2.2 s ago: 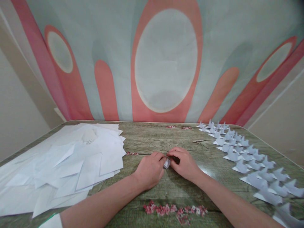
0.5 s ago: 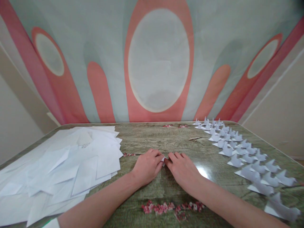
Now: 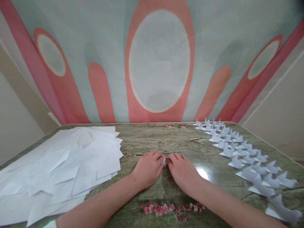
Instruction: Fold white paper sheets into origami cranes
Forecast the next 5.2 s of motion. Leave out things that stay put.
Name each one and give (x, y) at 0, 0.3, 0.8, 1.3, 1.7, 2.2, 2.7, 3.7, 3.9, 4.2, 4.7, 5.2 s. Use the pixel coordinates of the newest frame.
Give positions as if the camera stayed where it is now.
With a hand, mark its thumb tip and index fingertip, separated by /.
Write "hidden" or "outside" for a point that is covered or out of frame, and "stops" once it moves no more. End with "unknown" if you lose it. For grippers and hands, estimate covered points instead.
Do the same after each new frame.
left hand: (164, 165)/(165, 161) (162, 170)/(166, 160) (162, 170)/(165, 161) (162, 172)/(165, 162) (161, 173)/(166, 162) (161, 177)/(167, 166) (158, 174)/(166, 167) (159, 160)/(160, 158) (159, 160)/(159, 157) (157, 157)/(156, 159) (157, 157)/(156, 159) (159, 159)/(159, 160)
right hand: (172, 165)/(169, 163) (174, 162)/(169, 160) (174, 160)/(162, 158) (172, 158)/(164, 161) (170, 157)/(163, 161) (171, 158)/(161, 160) (173, 160)/(161, 159) (166, 158)/(162, 158) (166, 157)/(163, 158) (167, 157)/(164, 158) stops

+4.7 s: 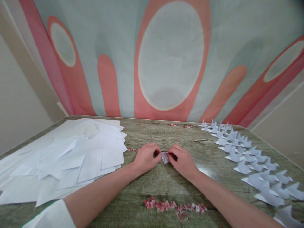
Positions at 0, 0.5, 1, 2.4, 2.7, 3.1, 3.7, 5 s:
left hand: (160, 154)/(159, 155) (162, 156)/(163, 157) (164, 155)/(163, 154) (165, 156)/(167, 153) (165, 155)/(168, 152) (164, 155)/(167, 154) (164, 157)/(160, 158) (161, 159)/(162, 159)

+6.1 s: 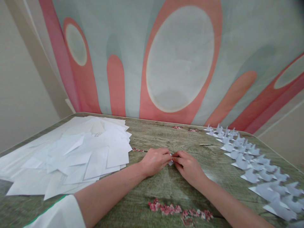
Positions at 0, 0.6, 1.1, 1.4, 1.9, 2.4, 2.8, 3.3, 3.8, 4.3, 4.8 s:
left hand: (170, 161)/(170, 161) (171, 161)/(170, 162) (171, 161)/(170, 162) (172, 162)/(169, 164) (164, 159)/(171, 159) (162, 157)/(171, 159) (163, 158)/(170, 159) (162, 158)/(170, 158) stops
right hand: (176, 162)/(170, 162) (176, 162)/(170, 162) (175, 162)/(170, 162) (175, 162)/(171, 164) (176, 163)/(169, 162) (178, 165)/(168, 161) (180, 166)/(168, 162) (187, 175)/(169, 167) (190, 165)/(172, 156) (184, 169)/(170, 164) (176, 160)/(174, 158)

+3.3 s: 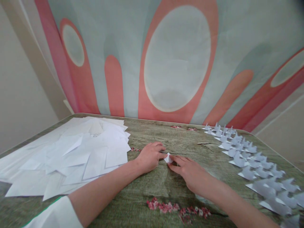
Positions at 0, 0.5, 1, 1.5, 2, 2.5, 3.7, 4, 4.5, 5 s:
left hand: (161, 158)/(168, 158) (162, 159)/(168, 158) (162, 160)/(169, 158) (162, 159)/(169, 158) (167, 158)/(169, 155) (166, 155)/(167, 154) (169, 163)/(169, 160) stops
right hand: (185, 174)/(168, 166) (188, 163)/(171, 155) (182, 167)/(168, 163) (175, 159)/(172, 157) (170, 160)/(172, 156) (174, 156)/(173, 158) (178, 156)/(176, 155) (177, 157)/(177, 159) (176, 159)/(176, 161) (174, 159)/(175, 157)

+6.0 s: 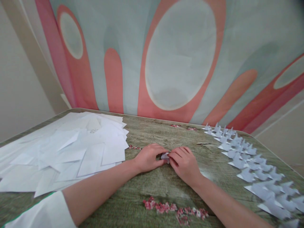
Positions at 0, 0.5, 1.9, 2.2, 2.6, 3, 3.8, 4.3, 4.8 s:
left hand: (166, 161)/(170, 155) (164, 158)/(170, 153) (165, 156)/(167, 153) (165, 157)/(168, 153) (164, 156)/(168, 153) (163, 156)/(168, 151) (164, 156)/(168, 147) (165, 155)/(168, 148) (165, 156)/(169, 153)
right hand: (171, 157)/(169, 158) (171, 157)/(171, 156) (170, 155)/(168, 156) (169, 155)/(166, 155) stops

